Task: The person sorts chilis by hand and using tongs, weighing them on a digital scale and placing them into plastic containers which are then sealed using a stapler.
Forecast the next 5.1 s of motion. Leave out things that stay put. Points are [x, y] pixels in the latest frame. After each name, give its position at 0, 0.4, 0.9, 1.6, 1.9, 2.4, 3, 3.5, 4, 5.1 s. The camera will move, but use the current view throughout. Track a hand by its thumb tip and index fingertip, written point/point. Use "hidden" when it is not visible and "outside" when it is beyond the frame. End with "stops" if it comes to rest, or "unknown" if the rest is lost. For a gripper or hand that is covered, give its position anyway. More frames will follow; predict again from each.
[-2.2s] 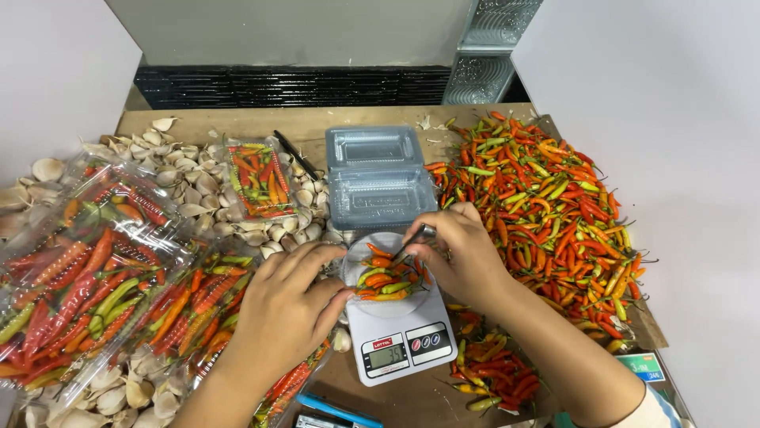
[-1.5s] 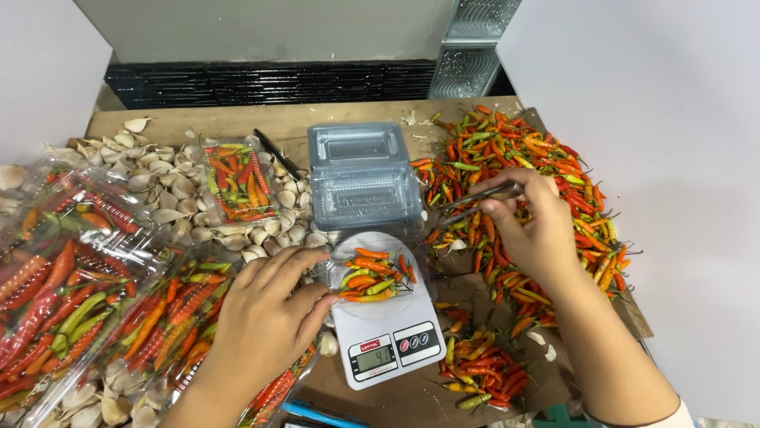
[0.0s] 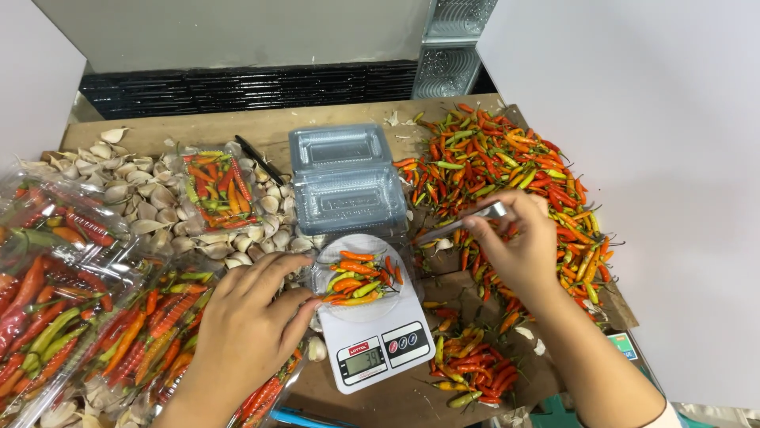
metal tongs: [461, 224] [480, 219] [490, 210] [477, 221] [501, 198] [475, 229] [497, 229] [485, 244] [451, 251] [425, 238]
orange chili: hidden hidden hidden hidden hidden [425, 257] [395, 280] stops
right hand: [467, 221]/[481, 210] [483, 230]/[474, 216] [492, 223]/[485, 210] [477, 227]/[466, 220] [503, 204]/[507, 188] [494, 223]/[498, 208] [501, 240]/[502, 219] [497, 249]/[486, 242] [457, 251]/[466, 243] [433, 226]/[445, 213]

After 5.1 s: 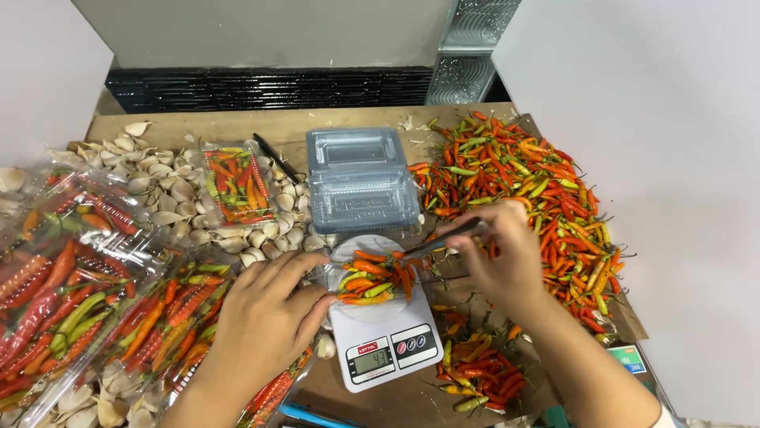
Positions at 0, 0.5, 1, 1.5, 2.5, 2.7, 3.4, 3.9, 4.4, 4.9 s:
metal tongs: [439, 243] [563, 153] [556, 149] [463, 204] [588, 175] [585, 177] [550, 190] [391, 265] [413, 276] [510, 271]
yellow chili: hidden hidden hidden [421, 239] [386, 275] stops
light green chili: hidden hidden hidden hidden hidden hidden [484, 207] [363, 281] [375, 290] [375, 290]
right hand: [448, 231]/[460, 219] [559, 161]/[575, 149] [545, 151]/[556, 141] [481, 196]/[483, 177] [585, 183]/[586, 167] [576, 183]/[580, 170] [573, 180]/[582, 170] [388, 263]/[400, 252] [390, 292]/[405, 272] [518, 266]/[514, 250]

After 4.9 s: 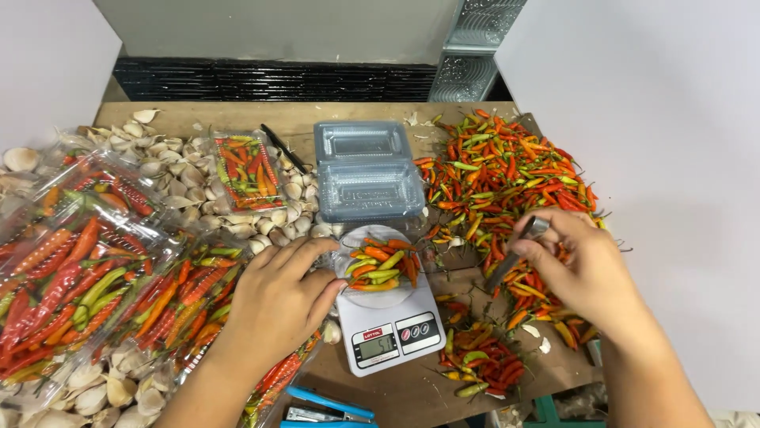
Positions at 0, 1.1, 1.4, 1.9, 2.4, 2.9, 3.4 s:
metal tongs: [514, 256] [555, 182] [555, 175] [535, 191] [424, 240] [423, 236] [412, 244]
yellow-green chili: hidden hidden hidden [491, 197] [383, 258] [362, 267] [362, 267]
left hand: [340, 282]/[329, 279] [338, 283]/[330, 279] [342, 282]/[332, 280] [339, 281]/[329, 281] [332, 272]/[324, 272] [325, 266]/[315, 268] [328, 267]/[319, 267]
right hand: [522, 251]/[518, 235] [570, 179]/[584, 170] [563, 173]/[577, 161] [544, 191]/[555, 173] [431, 237]/[440, 215] [439, 232]/[446, 214] [399, 260]/[402, 243]

